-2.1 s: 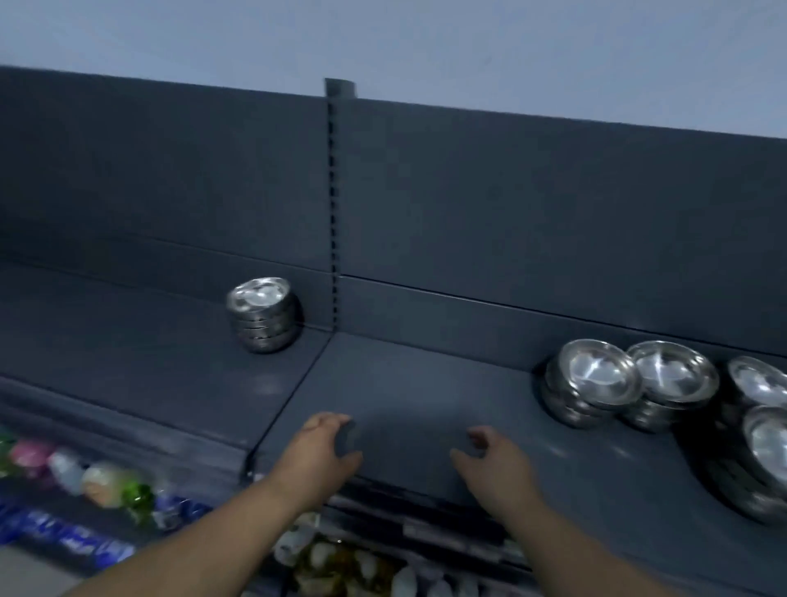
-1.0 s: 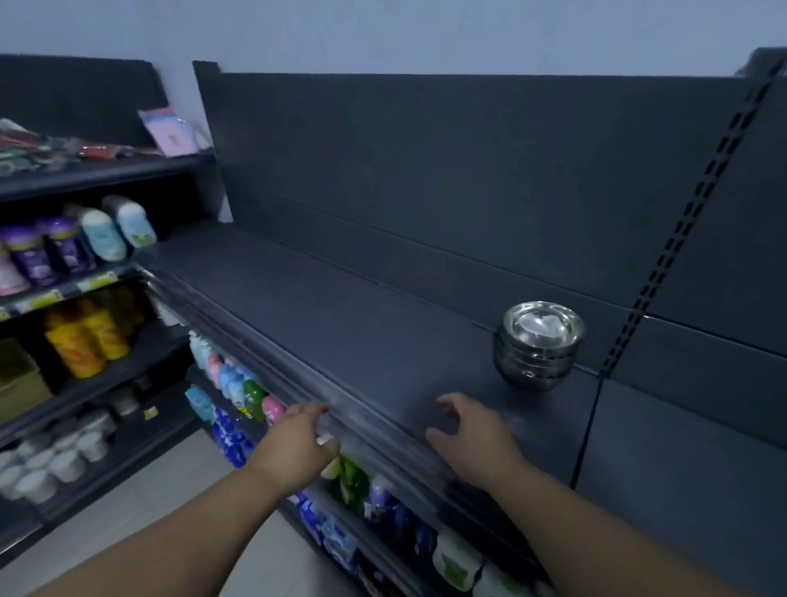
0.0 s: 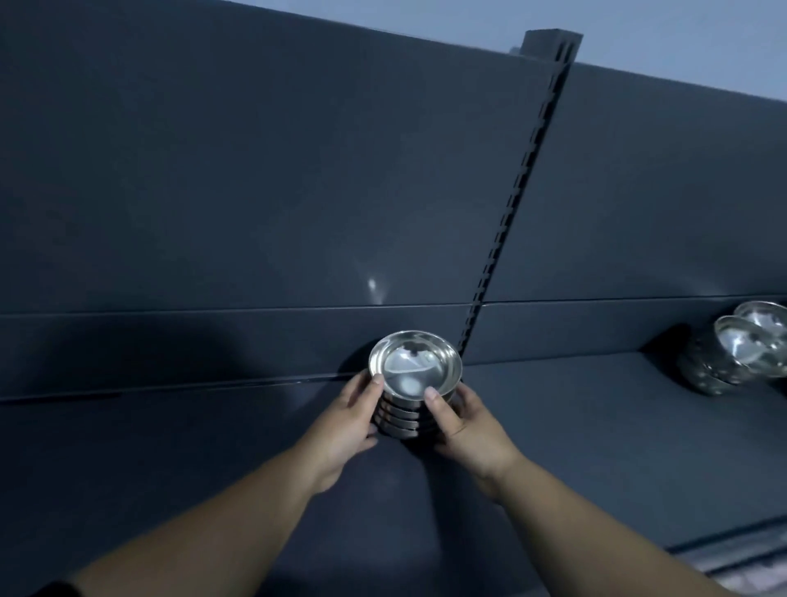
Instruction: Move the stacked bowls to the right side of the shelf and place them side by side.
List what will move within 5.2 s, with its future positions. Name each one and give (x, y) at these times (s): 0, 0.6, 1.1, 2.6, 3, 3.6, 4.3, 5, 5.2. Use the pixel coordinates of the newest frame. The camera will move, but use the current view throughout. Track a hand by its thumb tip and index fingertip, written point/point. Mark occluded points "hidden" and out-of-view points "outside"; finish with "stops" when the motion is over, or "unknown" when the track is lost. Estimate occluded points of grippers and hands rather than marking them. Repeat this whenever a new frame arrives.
stack of steel bowls: (414, 379) (546, 425) outside (614, 462) (617, 466) (627, 467) (629, 469) (629, 470) (616, 465)
left hand: (382, 372)/(372, 361) (539, 430)/(507, 399) outside (633, 464)/(586, 462) (615, 453)/(592, 459) (685, 501)/(593, 444) (686, 518)/(619, 433) (719, 557)/(582, 444) (681, 551)/(576, 446)
right hand: (420, 388)/(441, 373) (581, 455)/(577, 431) outside (673, 462)/(643, 443) (679, 446)/(648, 414) (705, 504)/(647, 419) (689, 512)/(652, 423) (710, 452)/(650, 422) (694, 469)/(641, 446)

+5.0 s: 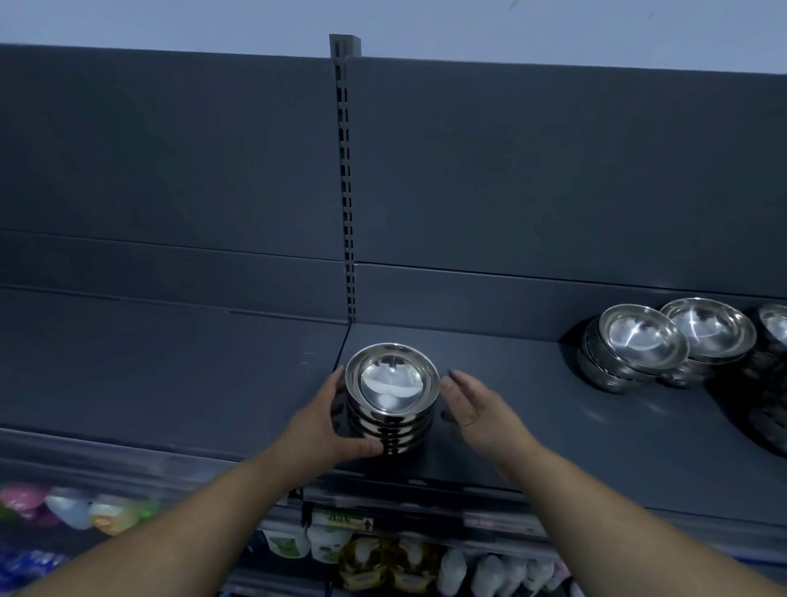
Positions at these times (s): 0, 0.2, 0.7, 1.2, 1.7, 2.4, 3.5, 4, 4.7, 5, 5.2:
stack of steel bowls: (632, 347) (632, 347) (632, 347) (632, 347) (632, 347) (632, 347) (638, 340) (613, 351) (520, 392) (513, 393) (514, 394)
left hand: (389, 454)/(350, 364) (386, 456)/(352, 368) (382, 427)/(345, 343) (383, 422)/(354, 350) (385, 362)/(365, 316) (597, 396)/(572, 355) (634, 336)/(593, 328) (598, 350)/(577, 343) (493, 397)/(490, 384) (490, 394)/(482, 379) (482, 392)/(462, 377)
right hand: (430, 378)/(443, 369) (417, 392)/(420, 384) (405, 382)/(415, 361) (406, 389)/(415, 366) (449, 396)/(467, 387) (681, 420)/(687, 406) (653, 350)/(642, 356) (647, 358)/(610, 360) (554, 392)/(535, 395) (542, 393)/(527, 400) (548, 386)/(536, 393)

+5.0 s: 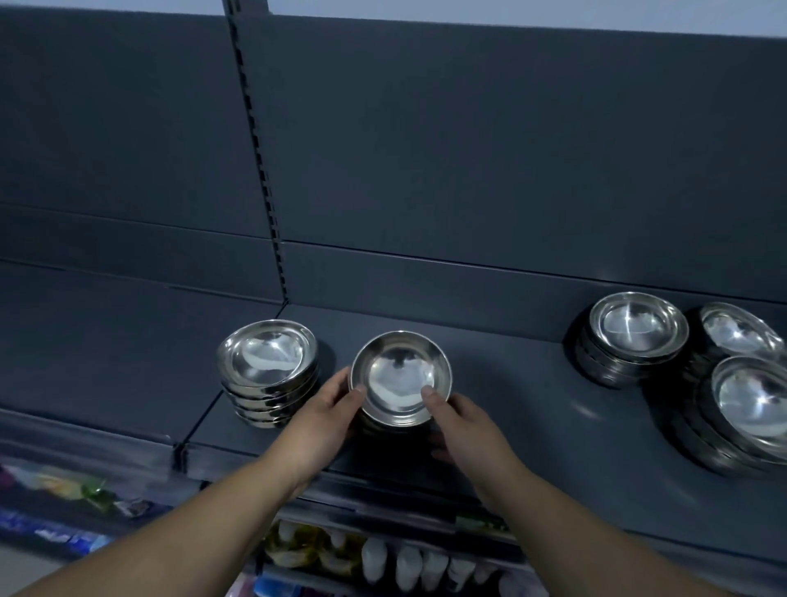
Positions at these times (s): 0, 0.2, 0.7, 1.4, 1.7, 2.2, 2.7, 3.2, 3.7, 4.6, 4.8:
left hand: (369, 383)/(371, 367) (360, 380)/(356, 364) (355, 375)/(351, 366) (345, 383)/(360, 380) (361, 376)/(357, 375) (361, 375)/(353, 362) (364, 376)/(355, 361) (371, 377)/(358, 350) (372, 381)/(359, 349) (391, 433)/(363, 371) (392, 451)/(366, 372)
right hand: (422, 385)/(424, 392) (430, 377)/(431, 385) (458, 361)/(450, 377) (439, 366)/(433, 370) (435, 369)/(433, 381) (433, 365)/(431, 381) (432, 363)/(433, 395) (430, 368)/(435, 361) (422, 388)/(434, 355) (409, 444)/(439, 376) (407, 450)/(436, 375)

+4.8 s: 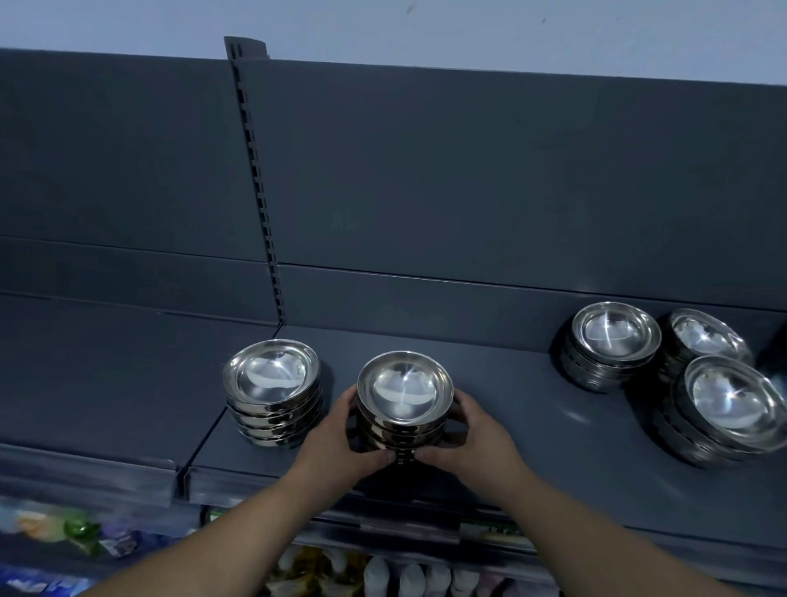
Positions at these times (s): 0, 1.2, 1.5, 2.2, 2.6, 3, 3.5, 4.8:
stack of steel bowls: (722, 410) (722, 410) (722, 410) (720, 407) (649, 413) (555, 410) (536, 419) (533, 418)
left hand: (398, 461)/(368, 385) (569, 488)/(550, 462) (653, 474)/(624, 449) (700, 399)/(675, 400) (633, 413)/(611, 410) (533, 414)/(515, 406) (538, 439)/(496, 396) (535, 453)/(481, 373)
right hand: (412, 459)/(435, 386) (600, 494)/(606, 439) (725, 516)/(715, 475) (768, 414)/(741, 408) (689, 414)/(670, 409) (590, 411)/(576, 407) (568, 431)/(567, 402) (565, 454)/(567, 390)

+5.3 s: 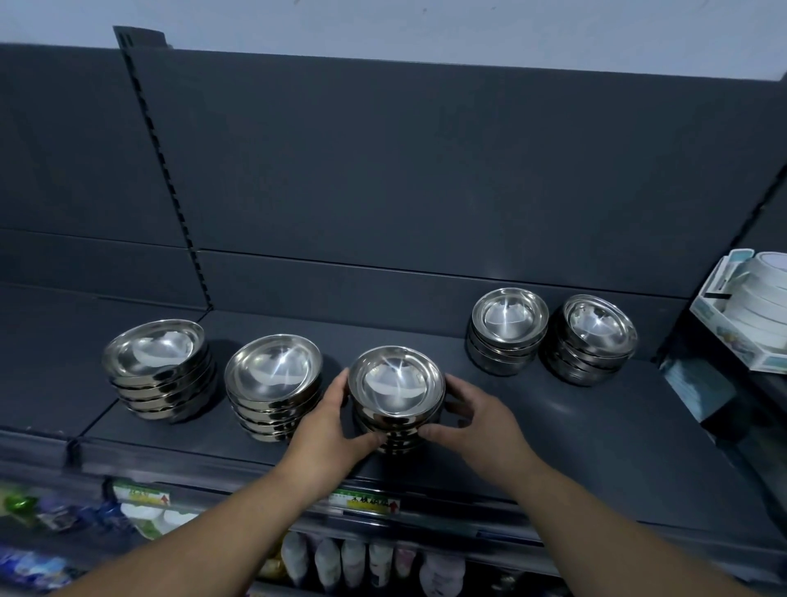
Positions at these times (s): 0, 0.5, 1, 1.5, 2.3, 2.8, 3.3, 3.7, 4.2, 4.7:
left hand: (385, 437)/(354, 361) (388, 439)/(354, 357) (388, 435)/(350, 351) (395, 426)/(359, 344) (405, 422)/(372, 354) (387, 410)/(354, 369) (391, 448)/(358, 372) (386, 445)/(357, 379) (396, 430)/(352, 362) (382, 411)/(364, 362)
right hand: (418, 437)/(435, 373) (418, 438)/(430, 375) (418, 440)/(432, 386) (413, 437)/(424, 376) (420, 425)/(438, 359) (435, 395)/(434, 372) (422, 434)/(432, 385) (422, 456)/(434, 393) (428, 417)/(448, 370) (417, 405)/(437, 370)

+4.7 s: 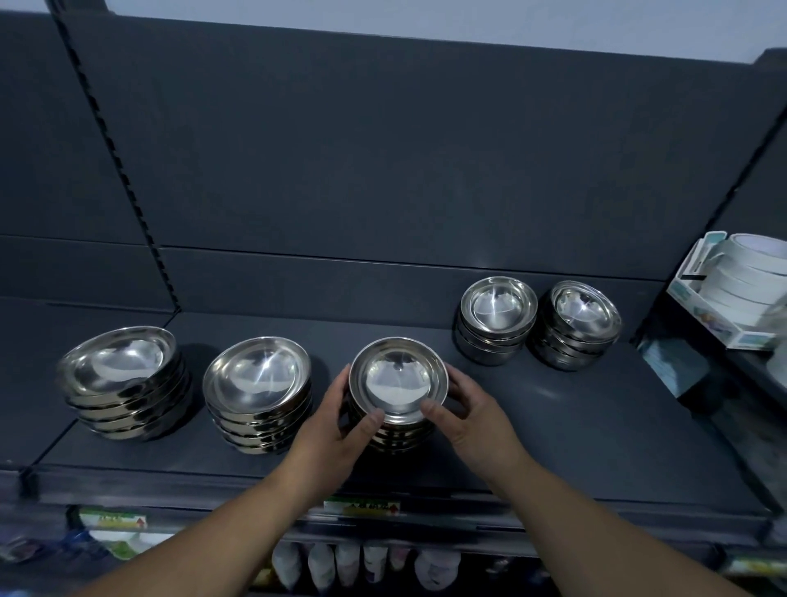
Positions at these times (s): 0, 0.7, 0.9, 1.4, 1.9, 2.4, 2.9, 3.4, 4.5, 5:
stack of steel bowls: (577, 324) (577, 324) (577, 324) (577, 324) (577, 324) (579, 317) (585, 320) (606, 360) (537, 405) (535, 403)
left hand: (378, 413)/(355, 361) (392, 393)/(350, 340) (419, 379)/(391, 318) (578, 392)/(552, 338) (587, 346)/(535, 339) (591, 316)/(540, 324) (604, 321)/(552, 320) (614, 373)/(589, 358) (513, 392)/(500, 400) (502, 394)/(496, 398)
right hand: (414, 404)/(431, 365) (430, 387)/(447, 362) (455, 398)/(469, 379) (610, 393)/(618, 379) (624, 357)/(632, 354) (610, 324)/(620, 331) (601, 327)/(596, 327) (635, 368)/(627, 364) (590, 411)/(575, 407) (574, 419)/(569, 405)

